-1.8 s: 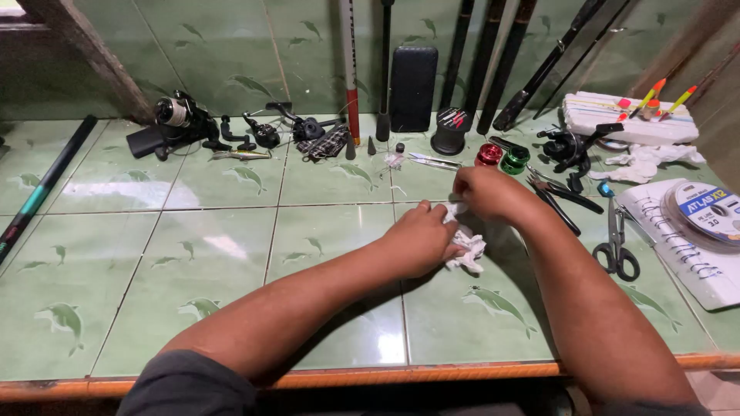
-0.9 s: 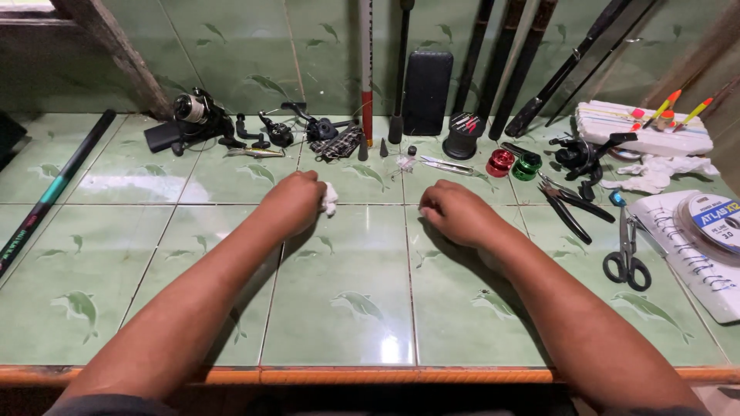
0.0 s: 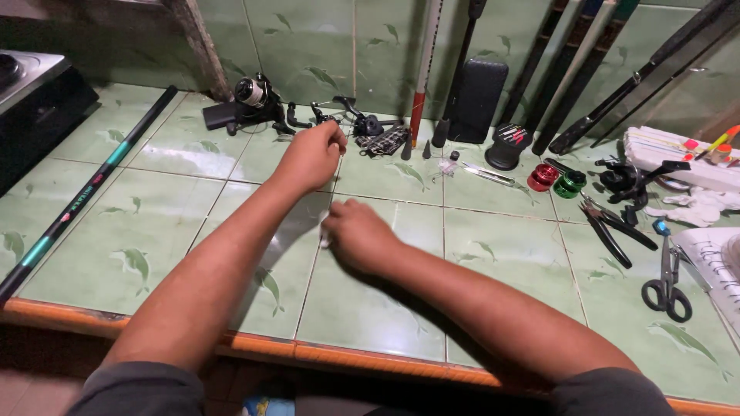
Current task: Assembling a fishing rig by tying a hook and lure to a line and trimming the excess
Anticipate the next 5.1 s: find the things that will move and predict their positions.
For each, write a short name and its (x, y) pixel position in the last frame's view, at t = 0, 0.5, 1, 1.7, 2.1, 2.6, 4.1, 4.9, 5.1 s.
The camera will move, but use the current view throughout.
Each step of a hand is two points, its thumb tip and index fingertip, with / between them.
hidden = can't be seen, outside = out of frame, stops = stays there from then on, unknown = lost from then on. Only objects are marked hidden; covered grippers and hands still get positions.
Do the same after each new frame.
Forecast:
crumpled white tissue: (325, 229) hidden hidden (444, 229) (446, 232) (434, 174) (454, 173) (453, 178) (452, 180)
small metal thread snips: (489, 176) (489, 176) (489, 176) (489, 176) (494, 176) (477, 177) (472, 188) (468, 187) (468, 194)
left hand: (335, 147)/(342, 150) (382, 173)/(382, 173) (382, 165)/(381, 166) (436, 196)/(441, 192) (443, 234)/(444, 226) (435, 175)/(434, 160) (451, 166)/(459, 155) (441, 160)/(447, 162) (457, 192)/(446, 174)
right hand: (330, 240)/(332, 235) (463, 215)/(462, 209) (360, 209)/(360, 212) (495, 181)/(490, 181) (506, 188)/(507, 181) (469, 197)/(470, 191) (477, 183)/(454, 197) (450, 213)/(456, 212) (452, 215)/(454, 216)

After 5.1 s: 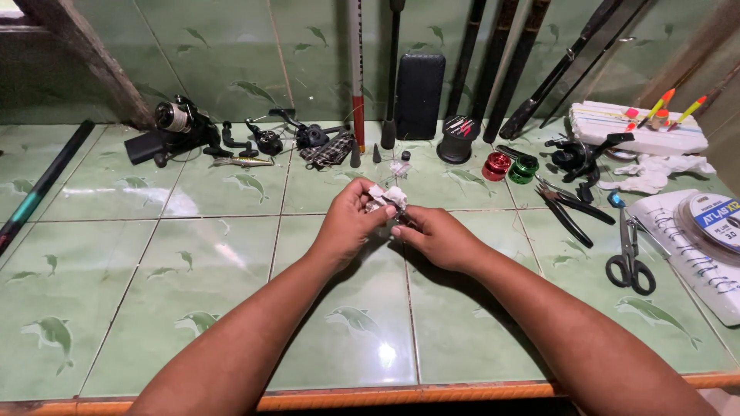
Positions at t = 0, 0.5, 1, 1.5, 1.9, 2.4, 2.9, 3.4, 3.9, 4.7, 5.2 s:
crumpled white tissue: (388, 199) (366, 188) (387, 196) (354, 188) (383, 210) (369, 191) (379, 193) (372, 197) (381, 200) (380, 202) (355, 190)
small metal thread snips: (404, 215) (409, 187) (395, 201) (400, 194) (396, 205) (407, 187) (390, 197) (391, 203) stops
left hand: (396, 210)/(383, 192) (369, 191)/(355, 182) (379, 202)/(379, 185) (354, 182)/(343, 174) (386, 208)/(383, 194) (372, 194)/(365, 180) (379, 197)/(376, 184) (366, 189)/(364, 180) (387, 213)/(382, 185) (380, 203)/(374, 190) (352, 185)/(347, 179)
right hand: (397, 234)/(400, 233) (415, 195)/(409, 202) (406, 207)/(410, 216) (414, 202)/(414, 214) (401, 220)/(404, 225) (412, 206)/(413, 209) (404, 214)/(390, 187) (407, 226)/(397, 198) (403, 218)/(404, 194) (407, 223)/(405, 202) (408, 224)/(403, 204)

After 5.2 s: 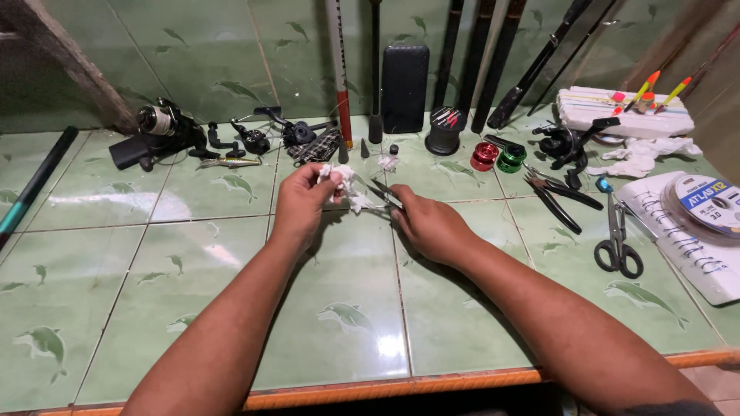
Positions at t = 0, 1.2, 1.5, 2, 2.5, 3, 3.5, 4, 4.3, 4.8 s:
crumpled white tissue: (343, 183) (353, 193) (362, 201) (370, 192) (362, 193) (369, 206) (373, 194) (357, 192) (372, 191) (383, 213)
small metal thread snips: (386, 194) (388, 194) (382, 203) (383, 194) (382, 200) (387, 204) (386, 199) (388, 202) (399, 200) (404, 218)
left hand: (340, 178)/(335, 171) (357, 191)/(352, 183) (369, 202)/(367, 194) (372, 197)/(368, 180) (360, 187)/(356, 178) (376, 204)/(370, 193) (377, 201)/(371, 182) (351, 185)/(348, 176) (364, 195)/(363, 179) (386, 214)/(384, 202)
right hand: (398, 214)/(393, 194) (399, 213)/(395, 191) (397, 223)/(385, 196) (396, 206)/(390, 208) (396, 210)/(398, 212) (394, 211)/(394, 217) (396, 210)/(386, 210) (402, 206)/(397, 203) (405, 195)/(400, 195) (398, 210)/(402, 217)

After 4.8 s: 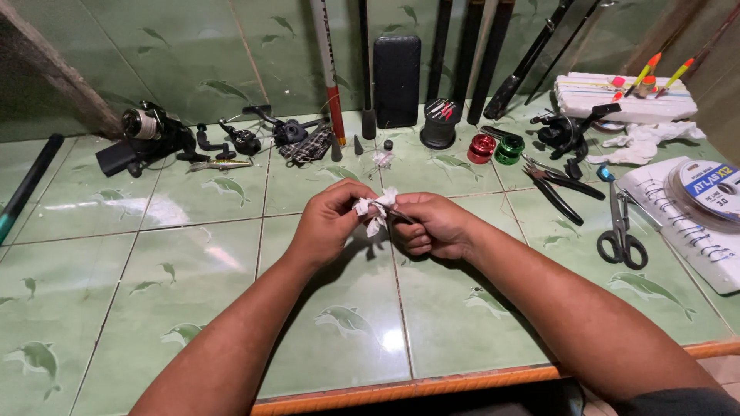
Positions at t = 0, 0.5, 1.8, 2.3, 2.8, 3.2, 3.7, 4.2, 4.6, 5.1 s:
crumpled white tissue: (375, 209) (351, 190) (364, 207) (393, 208) (453, 188) (452, 189) (435, 195) stops
small metal thread snips: (397, 214) (392, 183) (466, 177) (461, 181) (466, 187) stops
left hand: (378, 210)/(376, 198) (349, 189)/(347, 176) (369, 207)/(374, 194) (387, 209)/(392, 191) (418, 199)/(430, 191) (420, 203)/(434, 193) (404, 185)/(431, 165) (399, 179)/(420, 166) (385, 187)/(397, 172) (393, 192)/(396, 188)
right hand: (390, 206)/(395, 213) (398, 203)/(392, 192) (466, 197)/(479, 175) (451, 196)/(466, 190) (477, 163)/(472, 161) (465, 169)/(454, 166) (473, 163)/(466, 162) (463, 167)/(460, 168) (425, 170)/(421, 170) (398, 191)/(400, 186)

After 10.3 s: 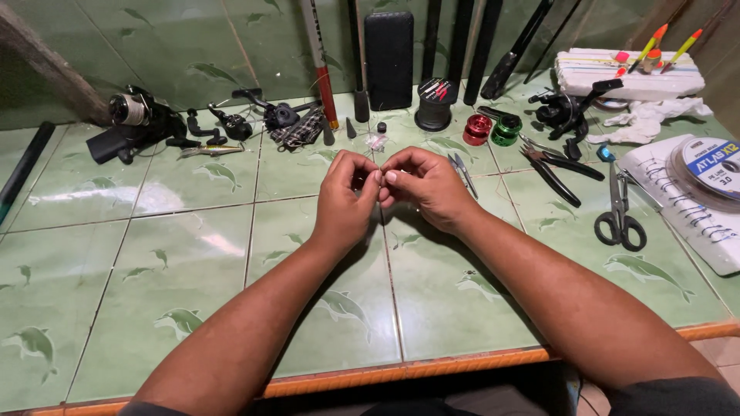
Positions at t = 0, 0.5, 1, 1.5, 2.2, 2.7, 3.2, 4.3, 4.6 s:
small fishing hook: (383, 176) (383, 177) (374, 226) (366, 265) stops
left hand: (381, 173)/(378, 173) (385, 175)/(381, 175) (378, 182)/(373, 183) (362, 264)/(352, 260) (353, 243)/(345, 247) (389, 188)/(385, 157) (376, 170)/(379, 179) (370, 181)/(370, 164) (366, 176)/(374, 160)
right hand: (384, 173)/(385, 166) (388, 175)/(389, 166) (390, 180)/(389, 176) (389, 210)/(394, 211) (396, 253)/(407, 245) (399, 165)/(391, 171) (393, 183)/(383, 176) (376, 193)/(376, 182) (401, 159)/(393, 156)

